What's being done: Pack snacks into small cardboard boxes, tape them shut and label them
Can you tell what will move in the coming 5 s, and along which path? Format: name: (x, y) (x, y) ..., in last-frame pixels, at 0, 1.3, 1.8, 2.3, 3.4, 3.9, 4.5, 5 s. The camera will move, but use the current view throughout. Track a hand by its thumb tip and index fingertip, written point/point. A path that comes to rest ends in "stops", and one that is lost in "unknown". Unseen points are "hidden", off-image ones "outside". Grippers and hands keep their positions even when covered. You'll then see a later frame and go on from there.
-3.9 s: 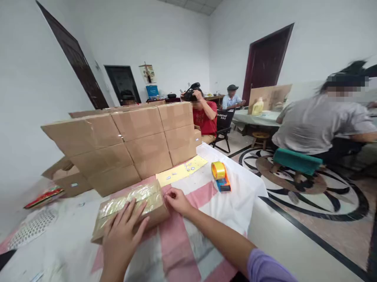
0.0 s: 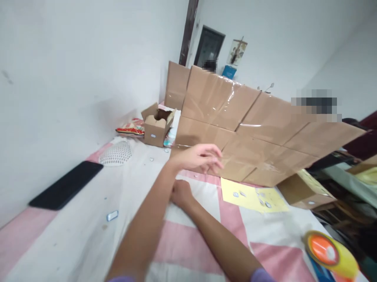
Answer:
small cardboard box with flaps: (158, 128) hidden (186, 203) (232, 211) (231, 211) (232, 205) (288, 253) (292, 258)
red and clear snack bag: (131, 128) (131, 128) (131, 128) (131, 128) (133, 121) (168, 133) (324, 187) (285, 179)

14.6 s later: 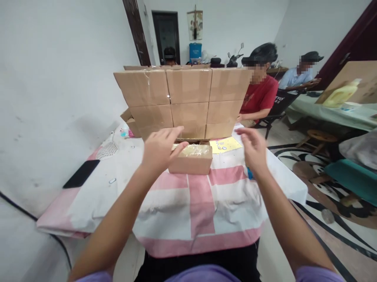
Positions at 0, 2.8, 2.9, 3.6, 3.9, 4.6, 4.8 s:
orange and blue tape dispenser with yellow tape: (250, 172) (240, 170) stops
right hand: (244, 137)/(239, 133) (242, 162)/(247, 161) (229, 180)/(231, 170) (214, 153)/(213, 158) (193, 142)/(194, 145) (190, 145)/(193, 140) (193, 142)/(200, 140)

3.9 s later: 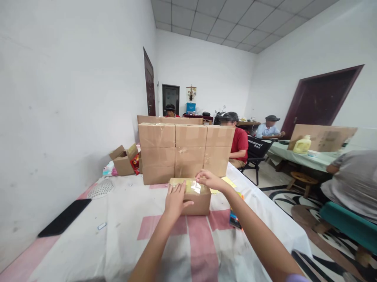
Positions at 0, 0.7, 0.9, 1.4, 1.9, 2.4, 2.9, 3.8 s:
small cardboard box with flaps: (190, 197) (188, 198) (187, 198) (185, 201) (181, 203) stops
small white and blue label sticker: hidden hidden hidden hidden (216, 185) (220, 182) (216, 203) (220, 214)
left hand: (191, 200)/(187, 181) (192, 203)/(191, 189) (191, 201)/(191, 189) (192, 199)/(192, 189) (192, 199)/(191, 188) (200, 194)/(200, 191) (218, 202)/(218, 205) (221, 213)/(220, 220)
right hand: (195, 180)/(196, 182) (190, 183)/(192, 179) (192, 180)/(198, 178) (231, 183)/(233, 183) (217, 188)/(218, 186) (221, 181)/(218, 182) (221, 207)/(221, 207) (226, 215)/(222, 216)

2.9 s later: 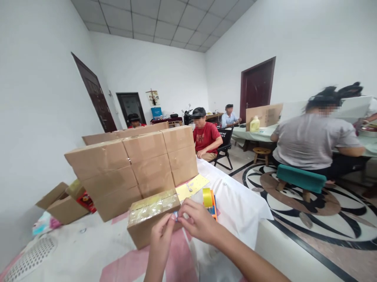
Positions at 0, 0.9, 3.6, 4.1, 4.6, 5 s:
small cardboard box with flaps: (153, 218) (153, 218) (153, 218) (151, 222) (151, 225) (153, 225)
small white and blue label sticker: (176, 216) (183, 226) hidden (200, 238) (201, 230) (191, 205)
left hand: (176, 215)/(180, 217) (183, 226)/(186, 231) (193, 175)/(189, 173) (150, 194)/(147, 196) (146, 205)/(146, 206) (150, 205)/(149, 205)
right hand: (180, 219)/(180, 220) (189, 225)/(185, 228) unknown

